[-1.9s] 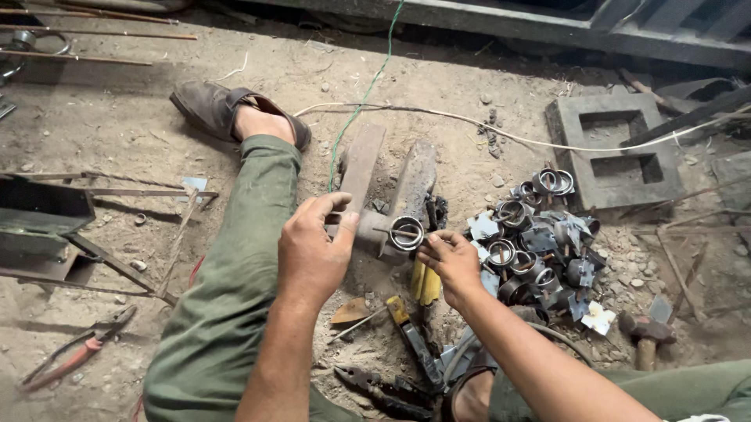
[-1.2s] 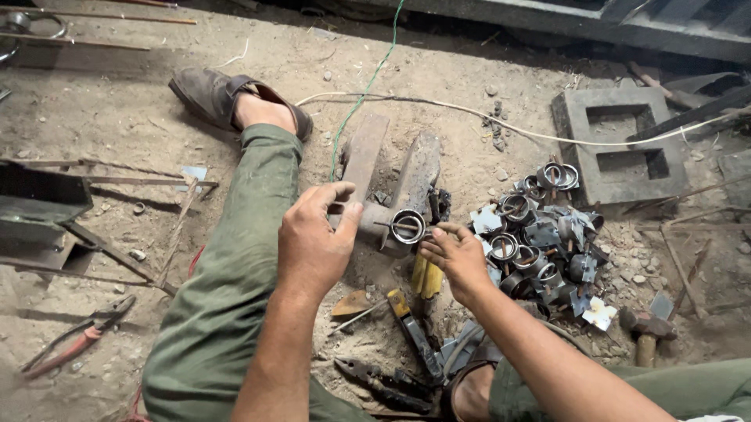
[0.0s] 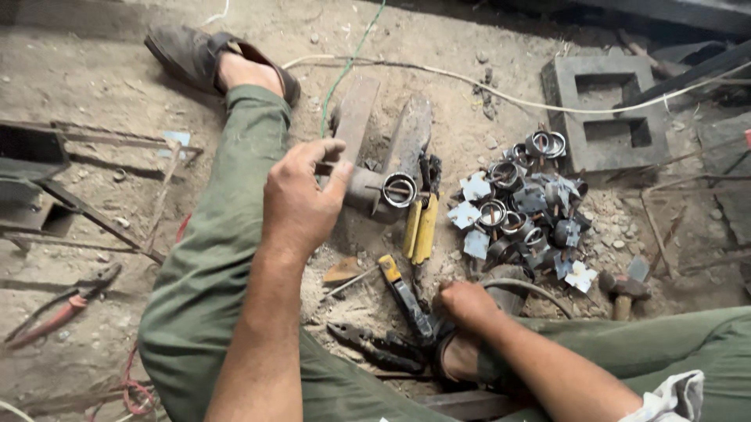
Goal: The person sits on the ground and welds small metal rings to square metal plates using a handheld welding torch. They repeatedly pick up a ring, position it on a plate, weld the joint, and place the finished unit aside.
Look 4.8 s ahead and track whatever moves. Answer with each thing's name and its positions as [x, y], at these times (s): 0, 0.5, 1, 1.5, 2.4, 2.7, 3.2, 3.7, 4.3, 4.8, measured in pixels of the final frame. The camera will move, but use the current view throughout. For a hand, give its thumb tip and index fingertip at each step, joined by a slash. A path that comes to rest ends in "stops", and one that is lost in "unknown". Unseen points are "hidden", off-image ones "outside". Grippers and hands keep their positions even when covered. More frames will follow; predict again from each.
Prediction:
square metal plate: hidden hidden hidden hidden [420, 215] [408, 194] [401, 193] stops
left hand: [347, 162]/[340, 142] [347, 166]/[340, 147] [352, 173]/[343, 152] [353, 177]/[346, 154] [408, 213]/[406, 207] [384, 193]/[379, 184] [392, 216]/[389, 164] stops
right hand: [448, 302]/[450, 303] [439, 314]/[437, 315] [437, 310]/[430, 308] [439, 309]/[436, 308] [427, 218]/[446, 189] [413, 220]/[426, 178] [412, 217]/[412, 174] stops

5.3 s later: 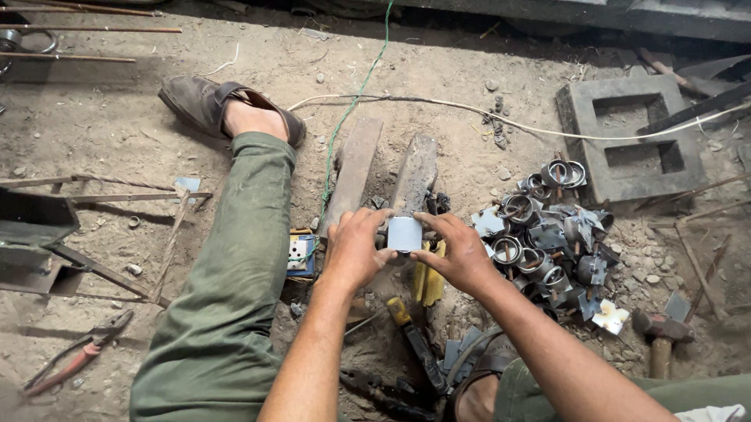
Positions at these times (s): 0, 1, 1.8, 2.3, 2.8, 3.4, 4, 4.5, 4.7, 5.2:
yellow and black welding electrode holder: [415, 342] [415, 342] [412, 337] [433, 340] [550, 296] [584, 289] [584, 283] [581, 297] [577, 311] [572, 315]
black-handled pliers: [383, 395] [383, 395] [383, 395] [383, 395] [383, 395] [412, 396] [422, 407] [495, 353] [509, 350] [521, 337]
left hand: [395, 258]/[392, 212] [350, 228]/[335, 192] [341, 237]/[324, 202] [321, 218]/[305, 191] [326, 227]/[321, 226] [415, 373]/[409, 372] [416, 396]/[422, 388] [436, 398]/[444, 384] [466, 373]/[491, 359] [522, 396]/[542, 371]
right hand: [413, 258]/[416, 215] [434, 286]/[452, 276] [416, 358]/[434, 344] [434, 360]/[445, 361] [566, 311]/[557, 310] [590, 287]/[584, 291] [591, 283]/[587, 284] [615, 282]/[556, 276] [615, 306]/[546, 284] [608, 326]/[555, 285]

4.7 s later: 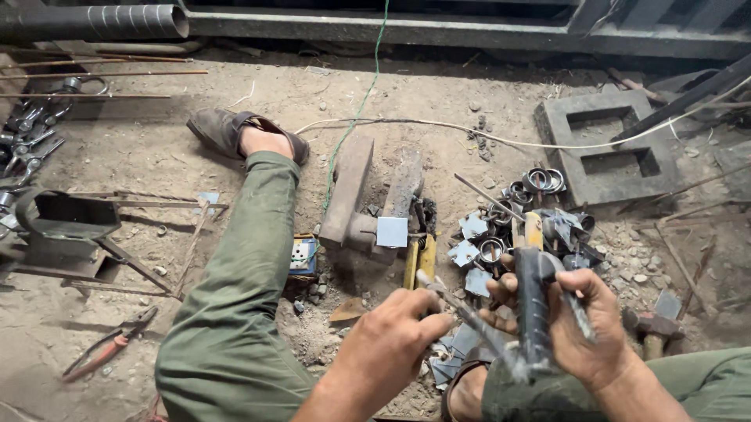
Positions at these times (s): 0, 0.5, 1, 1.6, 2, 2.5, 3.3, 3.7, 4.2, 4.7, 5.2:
yellow and black welding electrode holder: [534, 287] [530, 292] [532, 291] [514, 299] [559, 273] [542, 266] [490, 247] [465, 245] stops
black-handled pliers: [464, 314] [474, 304] [484, 323] [453, 304] [382, 274] stops
left hand: [428, 337]/[449, 324] [479, 359]/[495, 334] [461, 324]/[450, 276] [455, 358]/[459, 306] [393, 307]/[371, 276] [390, 310]/[359, 271] [388, 316]/[360, 272] stops
right hand: [563, 279]/[507, 266] [558, 297]/[516, 268] [552, 300]/[516, 264] [519, 312]/[500, 271] [555, 274]/[553, 246] [531, 275]/[535, 245] [464, 271]/[487, 247] [444, 268]/[462, 233] [450, 274]/[469, 229] [444, 271]/[463, 240] [448, 273]/[466, 250]

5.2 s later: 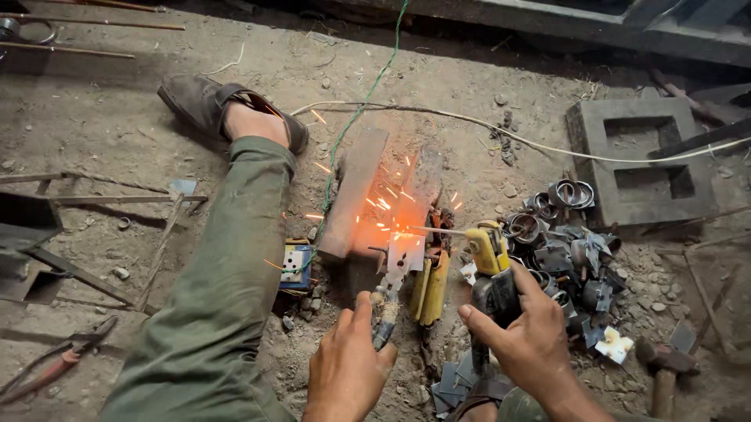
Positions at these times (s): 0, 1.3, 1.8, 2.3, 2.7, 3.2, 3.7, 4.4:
yellow and black welding electrode holder: [495, 287] [491, 291] [504, 289] [515, 287] [495, 290] [492, 293] [492, 288] [516, 318]
right hand: [464, 310]/[484, 282] [463, 314]/[483, 273] [484, 290]/[488, 281] [505, 273]/[498, 278] [465, 312]/[487, 271] [462, 313]/[482, 272] [466, 312]/[484, 288] [481, 336]/[511, 293]

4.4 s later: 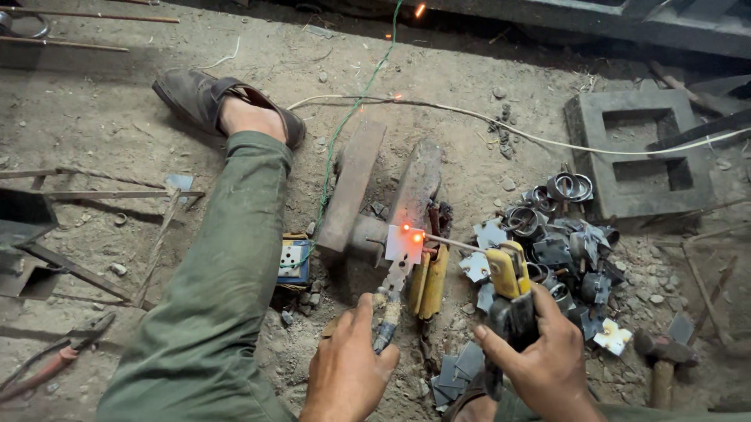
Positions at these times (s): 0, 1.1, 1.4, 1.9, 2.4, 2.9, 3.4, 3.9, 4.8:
yellow and black welding electrode holder: [513, 312] [522, 308] [525, 307] [492, 309] [472, 303] [470, 301] [469, 300] [476, 298] hidden
left hand: [391, 349]/[360, 289] [392, 348]/[363, 297] [393, 345]/[361, 290] [388, 351]/[353, 292] [390, 348]/[354, 294] [388, 347]/[351, 295] [387, 345]/[359, 305] [386, 349]/[348, 294] [385, 351]/[351, 306]
right hand: [479, 330]/[508, 288] [476, 334]/[500, 312] [491, 322]/[521, 290] [459, 325]/[488, 270] [446, 325]/[471, 267] [443, 323]/[461, 271] [445, 326]/[461, 268] [445, 319]/[466, 264] [444, 316]/[463, 270]

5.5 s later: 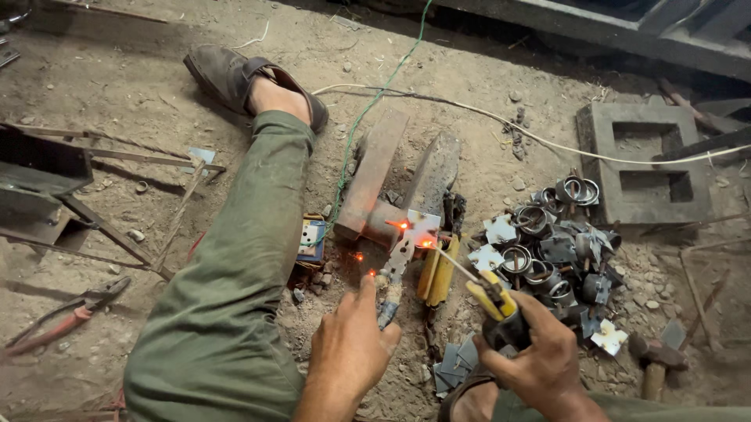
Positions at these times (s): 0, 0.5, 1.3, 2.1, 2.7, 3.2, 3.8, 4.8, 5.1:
yellow and black welding electrode holder: [505, 322] [490, 326] [487, 330] [499, 327] [488, 329] [493, 330] [532, 322] [417, 351] hidden
black-handled pliers: [390, 282] [391, 283] [390, 284] [390, 284] [392, 285] [390, 282] [387, 279] [381, 249] [434, 314]
left hand: [396, 331]/[362, 275] [394, 333]/[364, 275] [395, 330]/[365, 273] [394, 331]/[363, 274] [394, 330]/[365, 275] [393, 334]/[363, 274] [392, 324]/[360, 269] [387, 294]/[369, 250] [439, 321]/[440, 301]
right hand: [479, 340]/[501, 292] [470, 344]/[488, 302] [465, 341]/[487, 301] [474, 336]/[496, 296] [466, 341]/[486, 300] [469, 339]/[492, 298] [502, 337]/[520, 294] [412, 351]/[423, 323] [464, 291]/[431, 295]

